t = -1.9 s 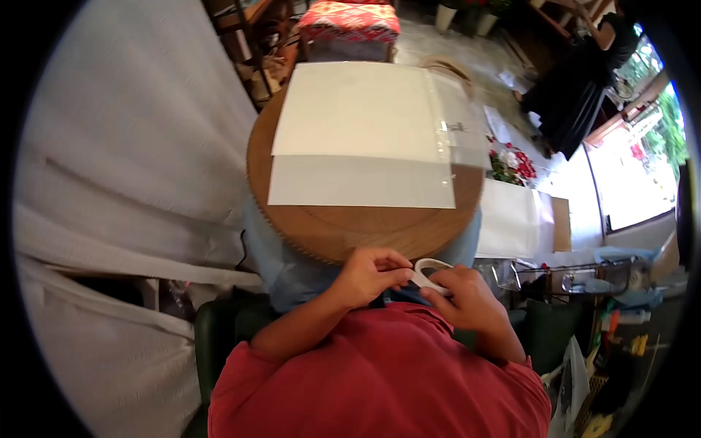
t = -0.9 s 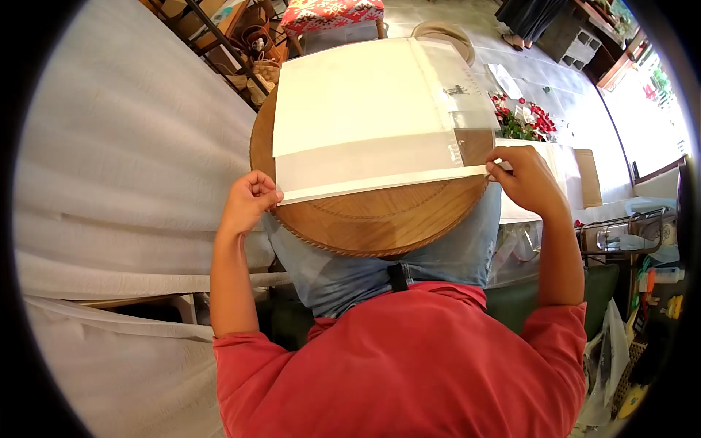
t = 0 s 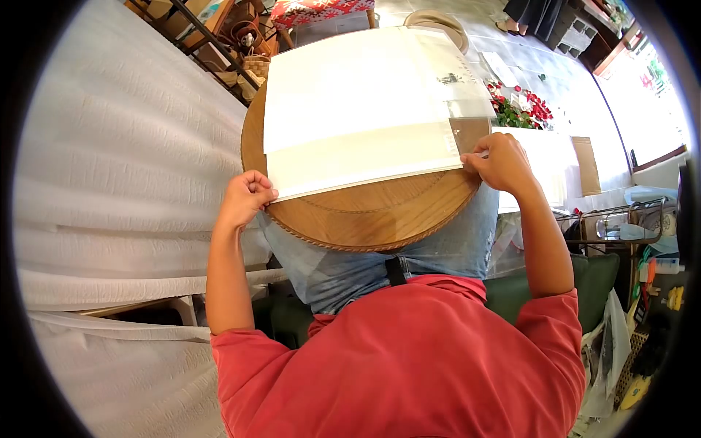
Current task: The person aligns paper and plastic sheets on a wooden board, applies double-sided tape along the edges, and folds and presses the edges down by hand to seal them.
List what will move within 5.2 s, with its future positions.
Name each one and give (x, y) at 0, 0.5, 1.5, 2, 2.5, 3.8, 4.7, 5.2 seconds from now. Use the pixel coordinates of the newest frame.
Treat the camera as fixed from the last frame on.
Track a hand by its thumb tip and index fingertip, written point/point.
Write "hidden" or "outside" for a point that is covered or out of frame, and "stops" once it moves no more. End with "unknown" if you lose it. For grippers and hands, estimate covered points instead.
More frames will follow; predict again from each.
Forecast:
roll of white double-sided tape: (482, 160) (486, 181) (488, 179) (489, 180) (491, 180) (487, 182) (482, 188) (490, 183)
right hand: (467, 158)/(479, 158) (466, 159)/(474, 160) (464, 160)/(472, 160) (463, 162)/(471, 160) (462, 161)/(469, 160) (464, 159)/(472, 159) (465, 162)/(468, 162) (474, 177)/(479, 179)

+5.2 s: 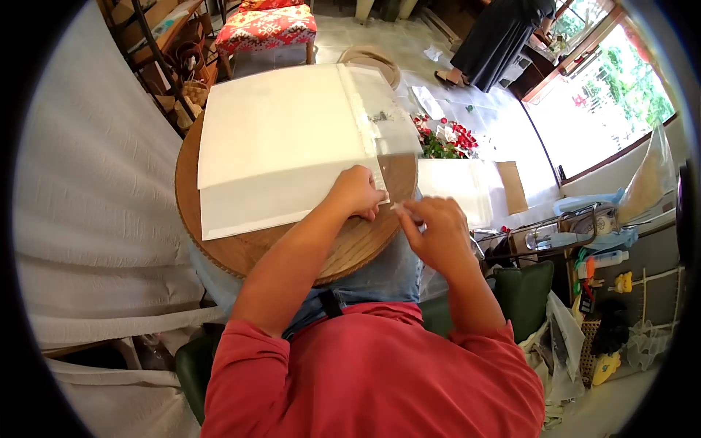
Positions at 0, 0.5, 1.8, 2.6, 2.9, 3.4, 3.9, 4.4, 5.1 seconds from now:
roll of white double-sided tape: (418, 215) (398, 285) stops
white paper sheet with clear plastic edge: (290, 171) (290, 171) (290, 171) (387, 176) (452, 182) (453, 195) (451, 194) (465, 194) (465, 194)
left hand: (382, 193)/(373, 200) (385, 203)/(376, 201) (208, 277)/(182, 262) (359, 277)/(365, 238) (356, 275)/(354, 233) (353, 272)/(353, 235) stops
right hand: (403, 211)/(408, 213) (383, 298)/(391, 270) (373, 229)/(378, 199) (430, 190)/(429, 188) (479, 208)/(482, 207) (452, 227)/(454, 226) (452, 228)/(452, 229) (456, 198)/(468, 197) (353, 151)/(349, 145)

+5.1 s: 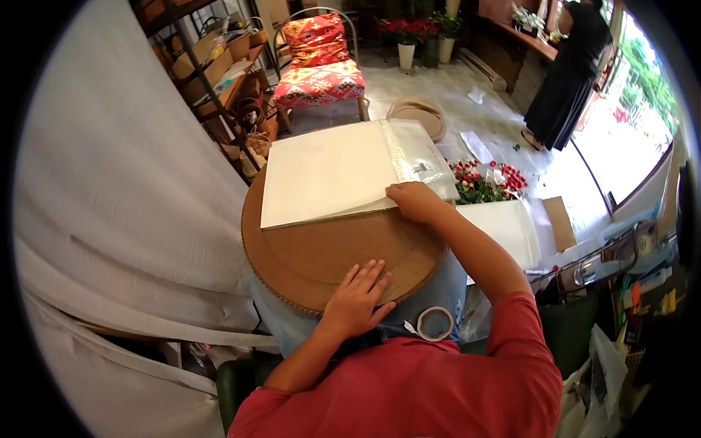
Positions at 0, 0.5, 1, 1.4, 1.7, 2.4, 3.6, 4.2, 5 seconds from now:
roll of white double-sided tape: (435, 323) (435, 323) (435, 323) (435, 323) (435, 323) (435, 323) (435, 323) (433, 324) (413, 305)
white paper sheet with clear plastic edge: (342, 173) (340, 165) (335, 164) (343, 181) (344, 178) (340, 180) (344, 204) (345, 212) (340, 214)
left hand: (392, 303)/(387, 273) (391, 305)/(387, 274) (391, 306)/(386, 276) (361, 281)/(355, 259) (343, 238)/(336, 213) (316, 219)/(318, 215) (325, 260)/(327, 254) (375, 274)/(373, 242) (394, 321)/(392, 313)
right hand: (396, 200)/(392, 195) (387, 197)/(395, 197) (388, 173)/(392, 173) (401, 221)/(397, 217) (401, 214)/(395, 206) (445, 179)/(433, 165) (372, 255)/(374, 234) (420, 347)/(427, 337) (408, 315)/(414, 317)

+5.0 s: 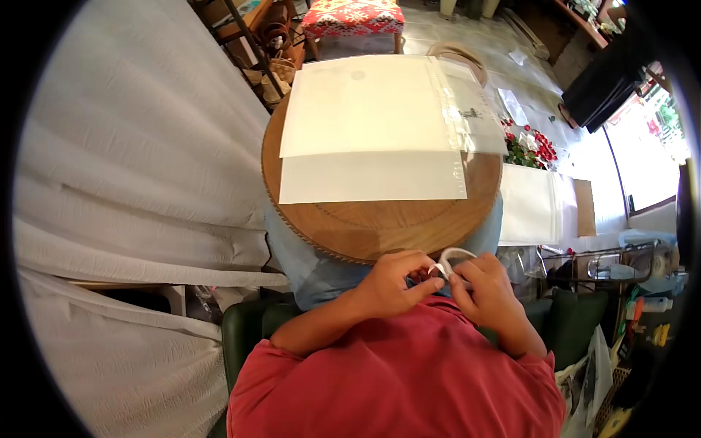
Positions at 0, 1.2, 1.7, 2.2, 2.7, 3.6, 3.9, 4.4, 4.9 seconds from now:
roll of white double-sided tape: (457, 265) (486, 240) (471, 239) (453, 241) (472, 237) (495, 191) (491, 196) (488, 188) (488, 187)
left hand: (436, 282)/(435, 271) (428, 295)/(432, 293) (425, 284)/(424, 282) (420, 267)/(421, 265) (356, 220)/(354, 219) (287, 195)/(286, 185) stops
right hand: (453, 277)/(459, 280) (454, 277)/(468, 259) (451, 271)/(451, 261) (437, 267)/(432, 253) (463, 240)/(460, 224) (490, 193)/(491, 191) (476, 189)/(488, 191) (471, 187)/(481, 187) (470, 191)/(483, 189)

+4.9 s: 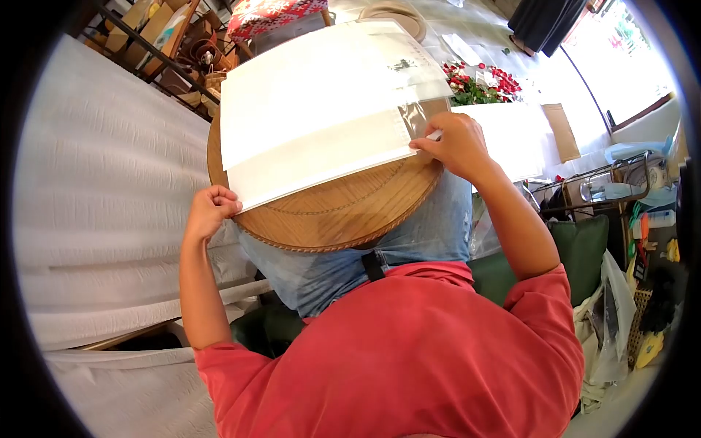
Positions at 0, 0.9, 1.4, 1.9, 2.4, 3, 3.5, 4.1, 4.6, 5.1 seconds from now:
roll of white double-sided tape: (436, 136) (426, 138) (426, 139) (426, 140) (427, 140) (425, 140) (421, 139) (421, 144) (426, 140) (426, 152)
left hand: (238, 206)/(234, 201) (239, 208)/(233, 203) (238, 208)/(232, 203) (239, 207)/(233, 202) (239, 207)/(233, 202) (232, 212)/(225, 210) (387, 195)/(380, 148) (265, 229)/(238, 204) (406, 143)/(400, 145) (407, 147)/(396, 150)
right hand: (415, 146)/(430, 139) (410, 144)/(423, 140) (411, 144)/(424, 139) (412, 144)/(426, 140) (411, 144)/(425, 142) (412, 144)/(424, 141) (411, 143)/(423, 140) (412, 144)/(425, 142) (418, 136)/(428, 139) (418, 152)/(422, 154)

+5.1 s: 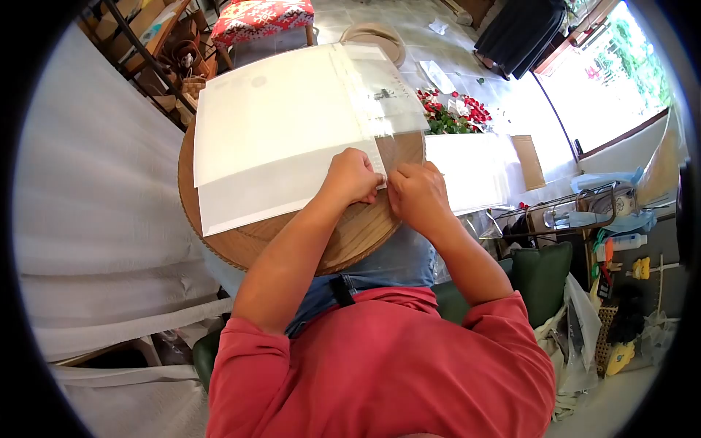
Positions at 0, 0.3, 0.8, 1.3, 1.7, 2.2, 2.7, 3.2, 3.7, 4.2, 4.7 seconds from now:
roll of white double-sided tape: (399, 184) (429, 190) (396, 269) stops
white paper sheet with clear plastic edge: (287, 158) (287, 158) (287, 158) (305, 161) (403, 161) (483, 172) (458, 175) (463, 171) stops
left hand: (381, 179)/(370, 181) (381, 176)/(370, 182) (377, 175)/(371, 179) (381, 188)/(374, 190) (401, 213)/(394, 182) (399, 210)/(399, 186) (398, 212)/(398, 190) (386, 194)/(385, 172) (294, 147)/(292, 137) (286, 158)/(286, 151) (291, 153)/(288, 146)
right hand: (392, 185)/(397, 187) (409, 204)/(414, 199) (387, 295)/(393, 262) (435, 167)/(433, 170) (489, 189)/(475, 182) (491, 199)/(496, 199) (482, 201)/(483, 204) (468, 152)/(477, 146) (340, 153)/(335, 135) (350, 147)/(353, 147) (351, 142)/(358, 142)

